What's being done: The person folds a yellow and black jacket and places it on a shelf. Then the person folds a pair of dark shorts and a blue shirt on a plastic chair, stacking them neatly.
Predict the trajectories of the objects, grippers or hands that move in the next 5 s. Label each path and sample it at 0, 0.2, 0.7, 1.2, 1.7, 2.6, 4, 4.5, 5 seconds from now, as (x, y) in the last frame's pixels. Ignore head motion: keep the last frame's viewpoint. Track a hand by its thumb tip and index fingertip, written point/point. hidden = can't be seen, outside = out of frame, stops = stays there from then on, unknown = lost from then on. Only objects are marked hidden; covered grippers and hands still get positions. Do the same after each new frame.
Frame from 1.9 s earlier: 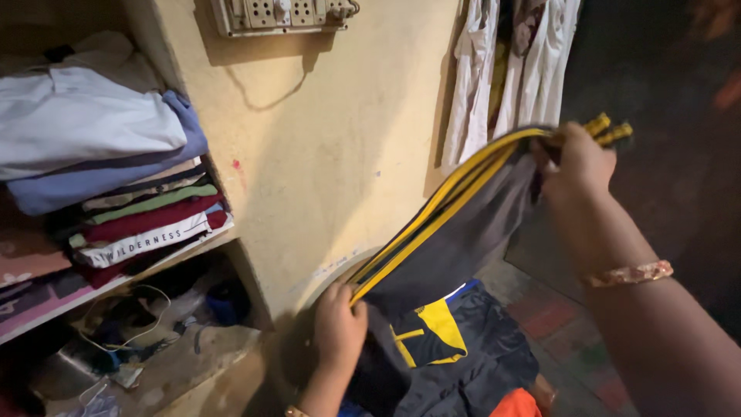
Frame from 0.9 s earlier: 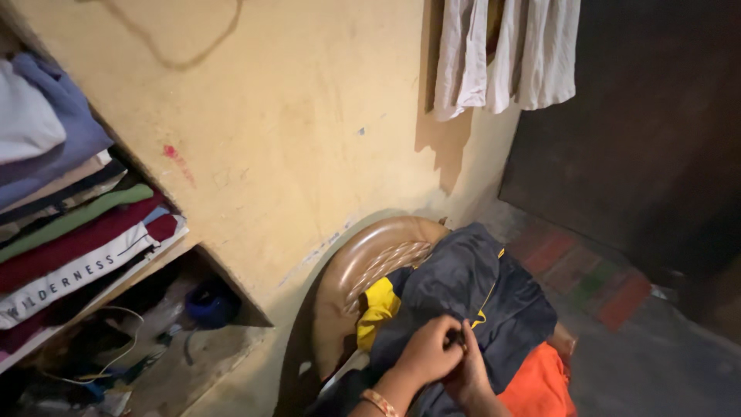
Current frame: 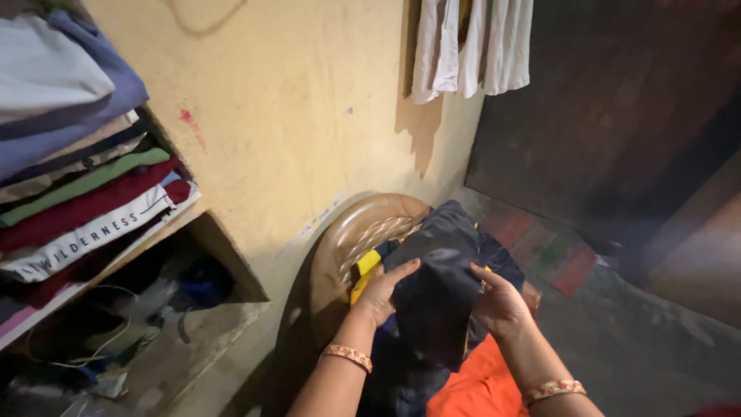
black track pants with yellow stripes: (434, 290) (442, 290) (435, 321) (423, 320) (420, 314) (422, 321) (410, 346) (411, 340) (440, 327)
left hand: (413, 266)/(404, 258) (424, 263)/(405, 256) (406, 296)/(412, 281) (388, 289)/(409, 301) (392, 298)/(387, 262) (397, 350)/(394, 330) (373, 366)/(372, 331) (356, 405)/(378, 389) (408, 337)/(410, 324)
right hand: (473, 267)/(461, 266) (480, 274)/(462, 275) (474, 312)/(452, 307) (478, 299)/(464, 293) (465, 324)/(497, 284) (489, 326)/(469, 306) (496, 413)/(489, 390) outside (473, 370)/(480, 357)

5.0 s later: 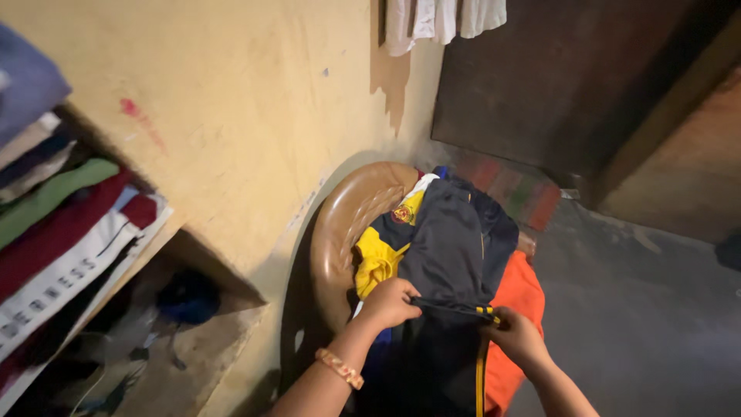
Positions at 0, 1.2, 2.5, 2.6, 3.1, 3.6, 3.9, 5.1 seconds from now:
black track pants with yellow stripes: (446, 295) (434, 298) (427, 309) (429, 307) (442, 274) (436, 275) (441, 270) (475, 291)
left hand: (417, 313)/(416, 298) (408, 344)/(392, 342) (396, 322)/(388, 318) (400, 306)/(392, 298) (415, 239)/(408, 229) (407, 249)/(388, 221) (403, 240)/(386, 227) (435, 281)/(429, 264)
right hand: (484, 330)/(487, 316) (471, 351)/(478, 348) (487, 359)/(482, 356) (487, 343)/(484, 337) (489, 272)/(493, 268) (465, 273)/(473, 270) (453, 286)/(452, 297) (498, 299)/(497, 306)

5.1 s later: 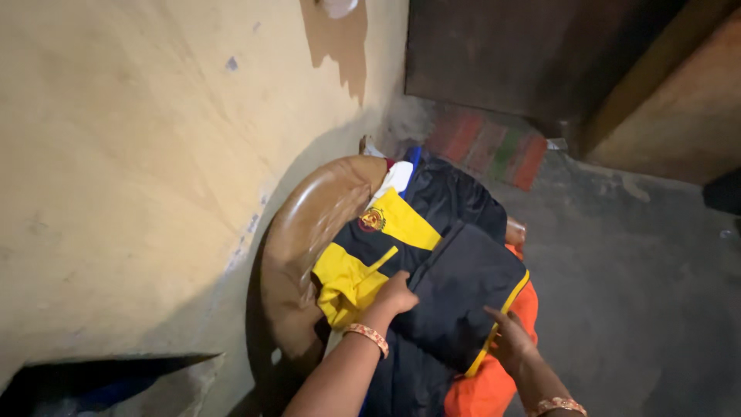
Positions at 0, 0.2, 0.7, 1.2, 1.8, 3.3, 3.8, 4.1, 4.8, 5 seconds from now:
black track pants with yellow stripes: (463, 295) (465, 300) (468, 323) (468, 323) (468, 323) hidden (392, 318) (396, 320) (475, 332) (472, 307)
yellow and black collared shirt: (368, 249) (368, 249) (381, 256) (376, 260) (406, 285) (469, 293) (468, 294) (469, 293) (467, 290) (457, 266)
left hand: (417, 292)/(409, 269) (397, 277)/(395, 261) (382, 241)/(362, 205) (375, 243)/(364, 193) (359, 273)/(378, 242) (417, 304)/(410, 287) (426, 317)/(391, 325) (448, 330)/(408, 333) (418, 278)/(429, 280) (392, 266)/(410, 265)
right hand: (490, 306)/(489, 308) (499, 315)/(519, 313) (432, 255)/(440, 230) (399, 251)/(396, 230) (483, 258)/(450, 244) (476, 338)/(471, 332) (475, 341)/(477, 340) (476, 340)/(464, 341) (545, 337)/(490, 297) (534, 322)/(502, 279)

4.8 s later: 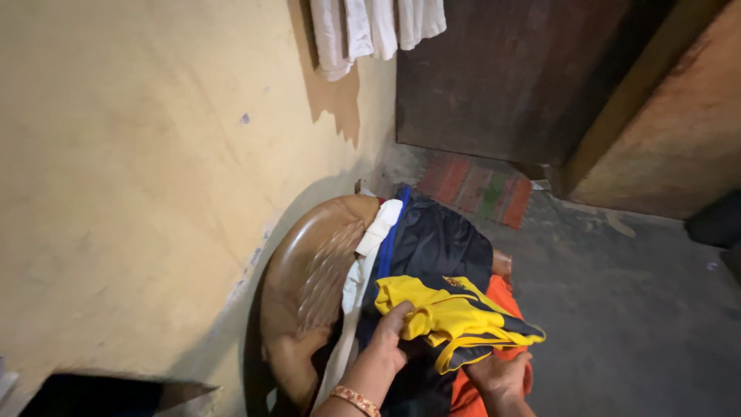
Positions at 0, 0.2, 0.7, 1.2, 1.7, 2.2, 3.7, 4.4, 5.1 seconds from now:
black track pants with yellow stripes: (469, 353) (463, 328) (440, 324) (423, 369) outside outside hidden hidden hidden
yellow and black collared shirt: (457, 310) (445, 286) (440, 266) (440, 275) (437, 307) (374, 345) hidden hidden outside
left hand: (411, 302)/(422, 304) (386, 288)/(403, 287) (339, 258)/(366, 253) (300, 262)/(325, 243) (263, 307)/(290, 271) (139, 377)/(183, 317) unknown
right hand: (534, 352)/(480, 319) (523, 340)/(489, 299) (520, 282)/(496, 264) (582, 269)/(540, 255) (610, 264)/(537, 279) (519, 291)/(476, 284) unknown

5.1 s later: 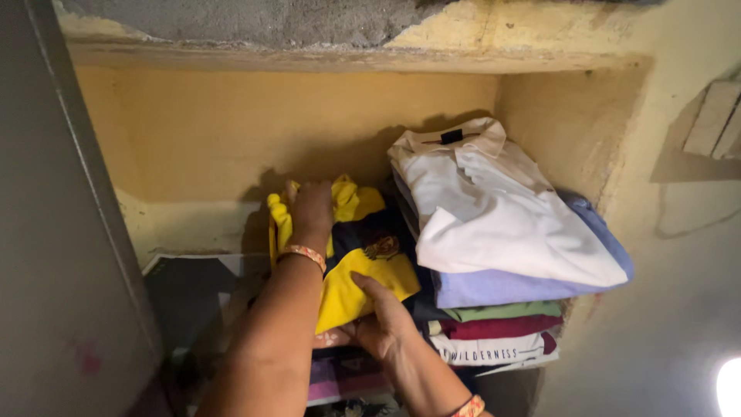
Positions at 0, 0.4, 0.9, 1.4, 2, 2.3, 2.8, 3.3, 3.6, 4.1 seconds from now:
yellow and black collared shirt: (347, 249) (347, 249) (344, 258) (336, 257) (328, 256) (326, 260) (323, 266) (325, 268) (327, 268) (331, 266)
left hand: (322, 193)/(321, 187) (331, 192)/(322, 186) (373, 223)/(352, 195) (309, 198)/(296, 178) (312, 215)/(296, 182) (307, 215)/(301, 200) (312, 220)/(311, 215) (318, 218)/(310, 225) (315, 215)/(307, 218) (319, 226)/(313, 229)
right hand: (357, 275)/(350, 275) (359, 276)/(350, 278) (372, 298)/(365, 304) (346, 223)/(340, 203) (343, 217)/(343, 187) (342, 220)/(343, 185) (336, 222)/(336, 205) (331, 231)/(329, 223) (330, 246)/(334, 225) (344, 308)/(351, 273)

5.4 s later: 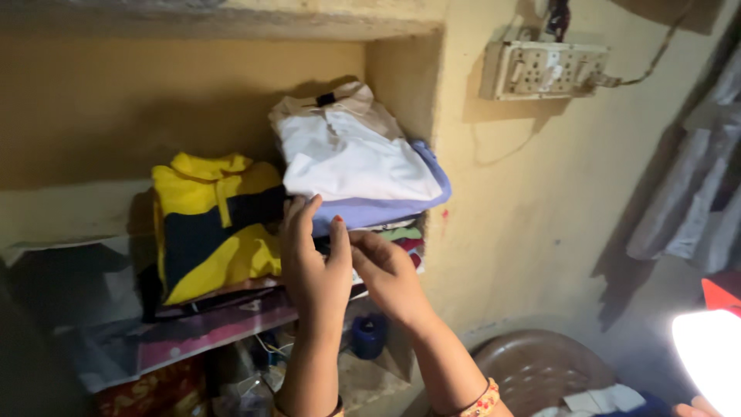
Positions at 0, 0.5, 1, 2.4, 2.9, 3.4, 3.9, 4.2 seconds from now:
dark track pants with blue stripes: (654, 405) (654, 405) (654, 405) (654, 405) (654, 405) (654, 405) (664, 342) (669, 347)
left hand: (339, 225)/(319, 204) (484, 243)/(482, 232) (619, 314)/(612, 306) outside outside outside outside outside
right hand: (348, 250)/(338, 240) (478, 264)/(463, 248) (604, 329)/(589, 311) outside outside outside outside outside

